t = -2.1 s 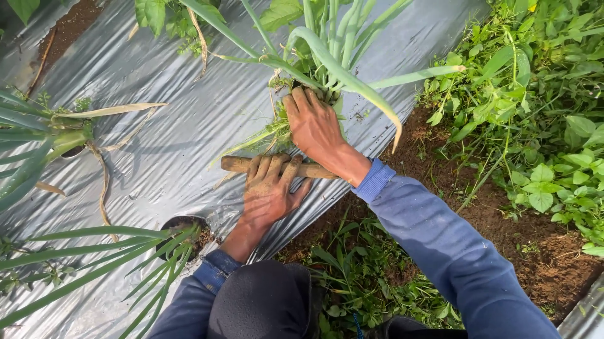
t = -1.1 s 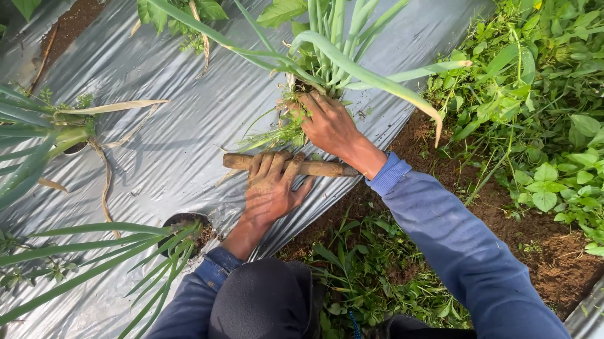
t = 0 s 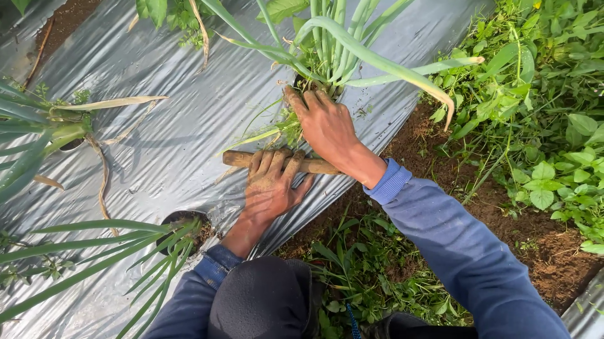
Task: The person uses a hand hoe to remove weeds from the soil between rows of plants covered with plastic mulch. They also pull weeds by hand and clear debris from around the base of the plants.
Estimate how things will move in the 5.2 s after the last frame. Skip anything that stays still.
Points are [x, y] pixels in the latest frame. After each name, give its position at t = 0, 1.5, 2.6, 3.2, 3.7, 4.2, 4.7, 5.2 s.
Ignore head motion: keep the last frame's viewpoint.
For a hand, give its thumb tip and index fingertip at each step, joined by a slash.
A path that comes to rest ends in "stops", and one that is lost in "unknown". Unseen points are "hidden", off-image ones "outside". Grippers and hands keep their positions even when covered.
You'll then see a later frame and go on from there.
sickle-shaped hand hoe with wooden handle: [319, 167] [317, 166] [304, 165] [329, 170] [331, 171] stops
bunch of small weeds and dry leaves: [288, 125] [351, 148] hidden hidden hidden hidden hidden hidden
broad-leaved weed plant: [287, 11] [287, 11] [287, 11] [287, 11] [287, 11] [287, 11] [287, 11] outside
right hand: [305, 110]/[292, 97] [344, 155]/[346, 119] [311, 157]/[300, 141] [321, 139]/[318, 146] [322, 132]/[316, 123] [382, 134]/[388, 132] [360, 64]/[354, 67] [335, 59]/[331, 63]

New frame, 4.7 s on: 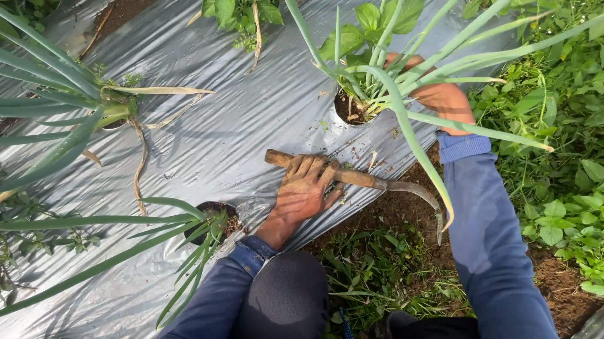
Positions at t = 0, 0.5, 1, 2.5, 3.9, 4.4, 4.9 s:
broad-leaved weed plant: [372, 30] [408, 26] [380, 26] [444, 44] [435, 24] [447, 27] [473, 35]
right hand: [399, 85]/[393, 87] [376, 77]/[372, 81] [391, 74]/[389, 78] [378, 68]/[382, 74] [379, 50]/[390, 63] [381, 60]/[394, 73] [462, 31]/[445, 28]

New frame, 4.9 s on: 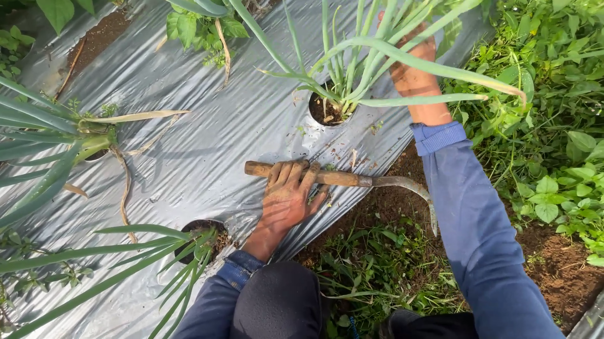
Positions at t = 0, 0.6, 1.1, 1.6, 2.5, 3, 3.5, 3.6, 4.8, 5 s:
sickle-shaped hand hoe with wooden handle: [344, 178] [347, 180] [361, 179] [422, 196] [473, 219] [476, 223] [581, 180] [591, 169] outside outside
broad-leaved weed plant: [429, 24] [462, 32] [418, 330] hidden hidden hidden hidden hidden hidden hidden
left hand: [327, 184]/[318, 161] [328, 188]/[319, 164] [342, 188]/[336, 165] [409, 201]/[396, 186] [464, 207]/[452, 199] [457, 222]/[446, 211] [547, 202]/[533, 190] [562, 197]/[544, 182] outside outside
right hand: [425, 20]/[407, 20] [480, 26]/[445, 41] [447, 326]/[433, 313] [484, 337]/[481, 320] unknown

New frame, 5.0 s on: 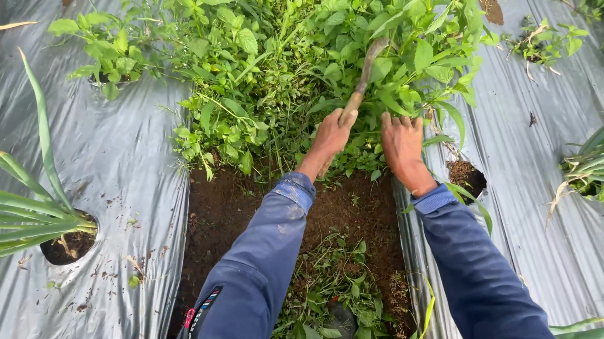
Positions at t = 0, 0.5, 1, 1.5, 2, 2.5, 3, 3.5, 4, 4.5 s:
sickle-shaped hand hoe with wooden handle: [354, 103] [335, 174] [333, 188] [358, 140] [352, 172] [339, 175] [332, 160] [303, 196] [316, 171] [339, 169]
bunch of leafy weeds and grass blades: [420, 85] [398, 126] [403, 133] [400, 157] [402, 163] [401, 185] [394, 183] [398, 184] [407, 187] [396, 190]
left hand: [352, 115]/[348, 119] [341, 189]/[335, 197] [339, 198]/[337, 207] [353, 159]/[347, 164] [349, 189]/[341, 192] [335, 192]/[324, 190] [325, 168]/[316, 165] [290, 210]/[277, 208] [307, 194]/[294, 195] [331, 185]/[321, 177]
right hand: [394, 132]/[388, 123] [378, 161]/[384, 147] [312, 180]/[343, 128] [408, 161]/[403, 147] [405, 116]/[436, 97] [381, 181]/[400, 161] [381, 175]/[383, 175] [381, 182]/[382, 185] [411, 176]/[411, 173] [389, 185]/[388, 184]

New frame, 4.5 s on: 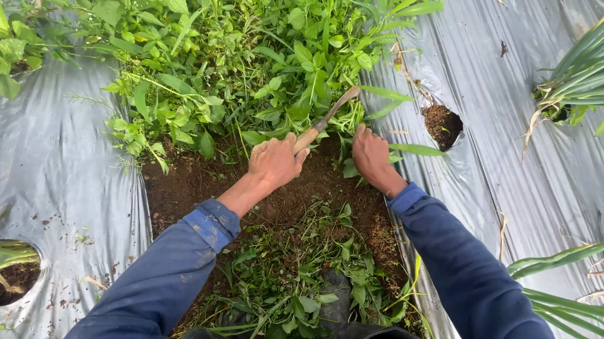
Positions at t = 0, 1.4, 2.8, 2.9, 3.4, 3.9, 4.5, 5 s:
sickle-shaped hand hoe with wooden handle: [309, 136] [208, 145] [258, 203] [253, 187] [279, 132] [279, 184] [296, 159] [292, 164]
bunch of leafy weeds and grass blades: [373, 146] [347, 110] [364, 138] [361, 141] [360, 143] [367, 150] [356, 156] [352, 159]
left hand: [303, 154]/[292, 148] [214, 167]/[203, 173] [256, 215]/[242, 219] [251, 200]/[241, 209] [278, 150]/[271, 159] [274, 196]/[267, 191] [291, 176]/[279, 173] [287, 182]/[276, 178]
right hand: [365, 142]/[364, 141] [295, 87]/[330, 49] [357, 137]/[359, 139] [348, 141]/[358, 139] [362, 141]/[359, 136] [366, 147]/[364, 145] [353, 155]/[352, 150] [348, 159]/[347, 157]

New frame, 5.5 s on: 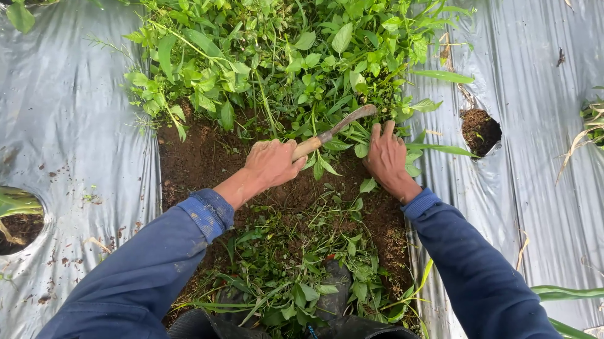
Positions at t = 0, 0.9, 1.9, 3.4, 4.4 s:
sickle-shaped hand hoe with wooden handle: [311, 144] [313, 158] [287, 158] [220, 123] [258, 143]
bunch of leafy weeds and grass blades: [377, 146] [390, 148] [380, 151] [338, 158] [379, 274]
left hand: [303, 160]/[291, 153] [306, 177]/[291, 173] [281, 178]/[266, 176] [214, 141]/[196, 151] [255, 164]/[231, 169]
right hand: [373, 149]/[380, 131] [386, 144]/[386, 145] [382, 148]/[378, 149] [331, 153]/[340, 150] [378, 288]/[380, 286]

